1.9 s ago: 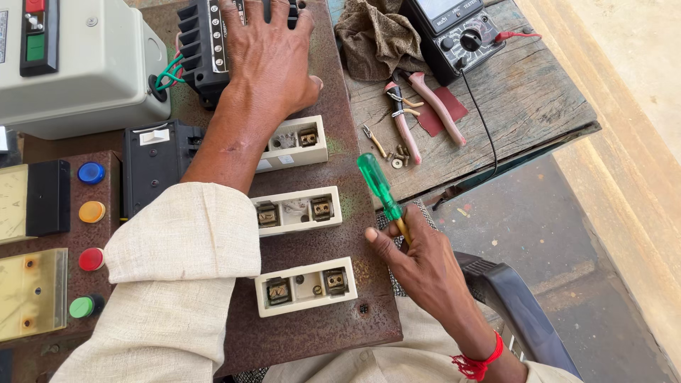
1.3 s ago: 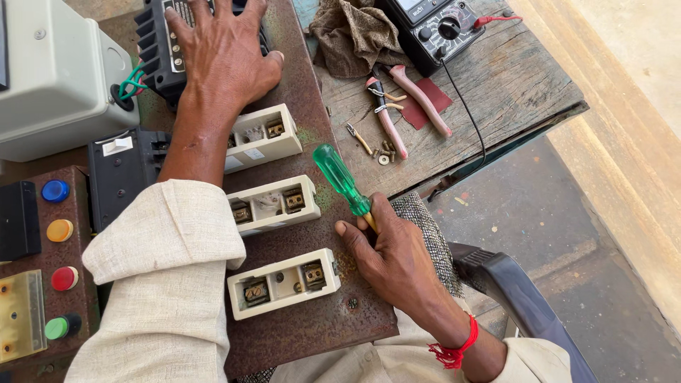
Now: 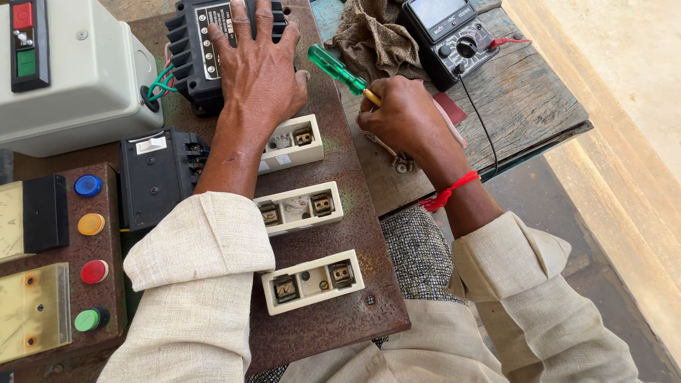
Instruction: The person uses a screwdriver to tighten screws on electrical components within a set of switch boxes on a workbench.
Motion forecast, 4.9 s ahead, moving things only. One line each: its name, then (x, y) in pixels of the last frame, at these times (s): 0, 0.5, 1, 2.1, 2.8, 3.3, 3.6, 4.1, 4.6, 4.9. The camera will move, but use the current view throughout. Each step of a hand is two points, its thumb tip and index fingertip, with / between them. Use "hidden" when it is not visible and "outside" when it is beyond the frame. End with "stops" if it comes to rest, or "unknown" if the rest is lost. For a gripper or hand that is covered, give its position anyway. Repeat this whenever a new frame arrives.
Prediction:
green-handled screwdriver: (361, 88) (397, 130) (472, 121) (457, 274) (464, 319) (463, 356) (476, 301) (447, 283) (465, 277) (448, 279)
left hand: (302, 74)/(292, 24) (337, 116)/(340, 81) (314, 231)/(328, 204) (361, 316)/(329, 275) stops
right hand: (362, 119)/(369, 113) (395, 160)/(408, 147) (480, 119)/(449, 151) (397, 282)/(399, 272) (400, 305)/(401, 291) (389, 336)/(398, 322) (406, 298)/(409, 280) (389, 290)/(387, 274) (400, 290)/(390, 272) (389, 305)/(381, 282)

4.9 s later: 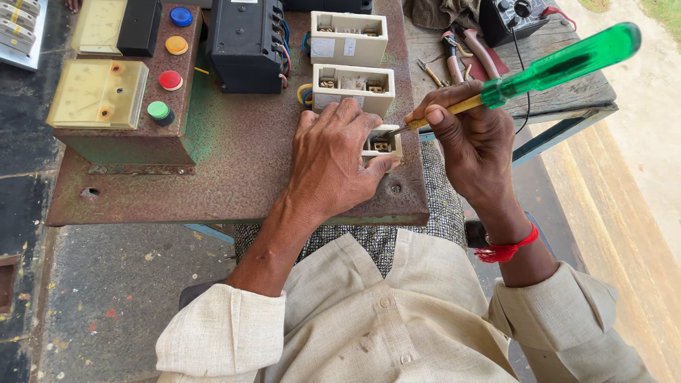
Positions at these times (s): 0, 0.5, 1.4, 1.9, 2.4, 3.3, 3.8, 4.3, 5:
green-handled screwdriver: (487, 96) (515, 83) (424, 70) (414, 66) (409, 68) (396, 62) (395, 61) (410, 50) (434, 42)
left hand: (393, 166)/(377, 124) (395, 167)/(376, 124) (395, 164)/(375, 130) (389, 162)/(368, 120) (391, 166)/(367, 124) (388, 165)/(366, 128) (386, 166)/(370, 129) (384, 170)/(361, 134) (382, 167)/(369, 126)
right hand: (435, 114)/(429, 108) (457, 103)/(449, 98) (393, 98)/(375, 88) (390, 91)/(383, 102) (394, 89)/(388, 103) (390, 94)/(386, 106) (390, 90)/(383, 100) (395, 82)/(389, 94) (411, 73)/(407, 80)

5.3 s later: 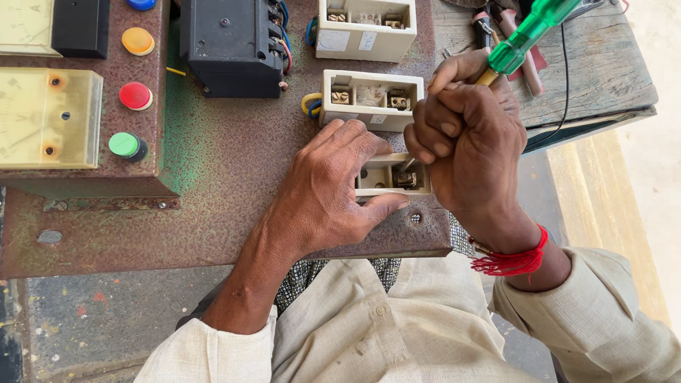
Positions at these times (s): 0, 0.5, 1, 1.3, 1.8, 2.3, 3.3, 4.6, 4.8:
green-handled screwdriver: (500, 64) (519, 74) (512, 70) (505, 72) (510, 78) (510, 79) (516, 93) (460, 71) (458, 80)
left hand: (395, 205)/(386, 155) (396, 206)/(385, 156) (398, 206)/(384, 158) (396, 208)/(383, 159) (398, 210)/(384, 160) (399, 209)/(385, 162) (394, 210)/(382, 160) (401, 218)/(379, 167) (404, 220)/(378, 168)
right hand: (455, 93)/(449, 89) (482, 73)/(457, 78) (475, 75)/(454, 80) (469, 77)/(449, 82) (467, 79)/(448, 87) (465, 82)/(447, 90) (476, 96)/(452, 107) (433, 86)/(462, 134) (430, 97)/(461, 145)

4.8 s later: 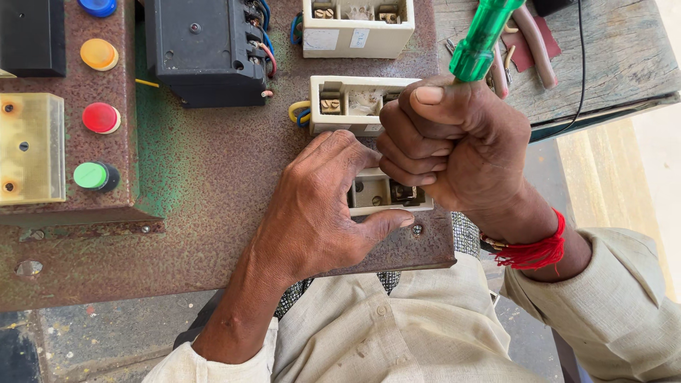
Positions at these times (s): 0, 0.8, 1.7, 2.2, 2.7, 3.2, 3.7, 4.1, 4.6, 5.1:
green-handled screwdriver: (468, 68) (465, 76) (451, 59) (433, 62) (423, 64) (419, 61) (429, 70) (423, 70) (420, 79) (407, 84)
left hand: (408, 225)/(377, 168) (437, 177)/(420, 164) (425, 171)/(401, 169) (421, 171)/(397, 178) (418, 169)/(396, 176) (422, 168)/(400, 178) (422, 177)/(396, 181) (421, 173)/(401, 176) (418, 183)/(399, 180) (410, 189)/(392, 189)
right hand: (435, 90)/(471, 143) (468, 89)/(411, 102) outside/(458, 62) outside/(427, 37) outside/(420, 31) outside/(422, 29) outside/(419, 33) outside/(425, 46) outside/(415, 53) outside/(393, 62)

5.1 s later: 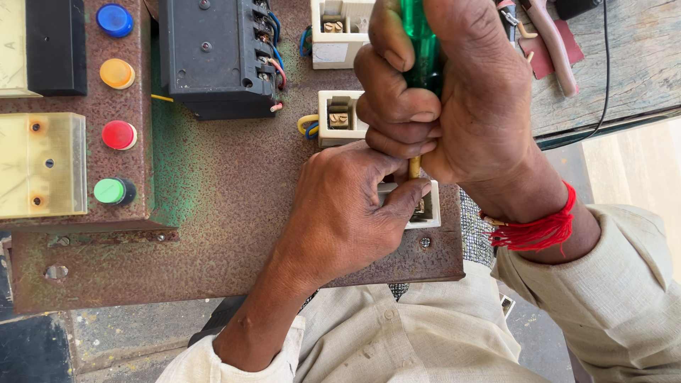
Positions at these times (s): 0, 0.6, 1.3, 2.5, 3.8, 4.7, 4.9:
green-handled screwdriver: (422, 85) (425, 66) (441, 67) (553, 109) (555, 113) (537, 91) (541, 92)
left hand: (423, 192)/(404, 191) (424, 180)/(408, 174) (424, 180)/(412, 176) (425, 185)/(429, 178) (410, 189)/(437, 179) stops
right hand: outside/(408, 64) outside/(418, 55) outside/(423, 29) (646, 85)/(548, 113) (661, 84)/(552, 123) (627, 48)/(533, 113) (642, 60)/(535, 119)

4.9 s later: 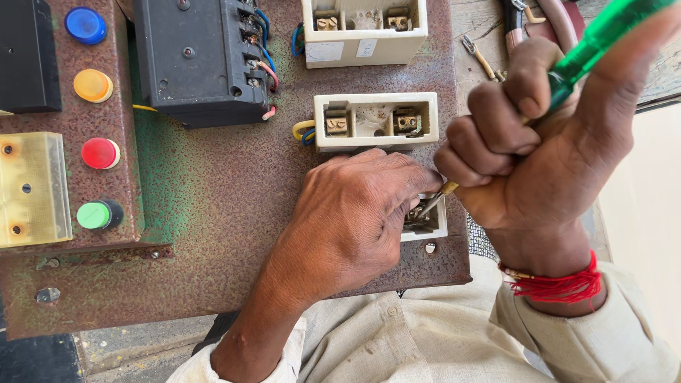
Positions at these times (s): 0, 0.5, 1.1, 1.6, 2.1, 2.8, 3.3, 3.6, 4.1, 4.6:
green-handled screwdriver: (547, 98) (579, 120) (543, 119) (593, 137) (596, 138) (596, 8) (581, 1) (590, 44) (600, 38) (574, 42)
left hand: (405, 200)/(431, 187) (400, 202)/(431, 186) (403, 195)/(408, 195) (402, 203)/(433, 192) (403, 194)/(425, 181) (415, 149)/(423, 74) (416, 142)/(434, 87) (409, 138)/(437, 92) (414, 143)/(440, 91) (414, 142)/(437, 91)
right hand: (655, 64)/(540, 128) outside/(564, 136) (674, 100)/(535, 152) outside/(574, 159) outside/(581, 163) outside outside/(573, 17) outside/(604, 18) outside/(623, 3) outside/(598, 7)

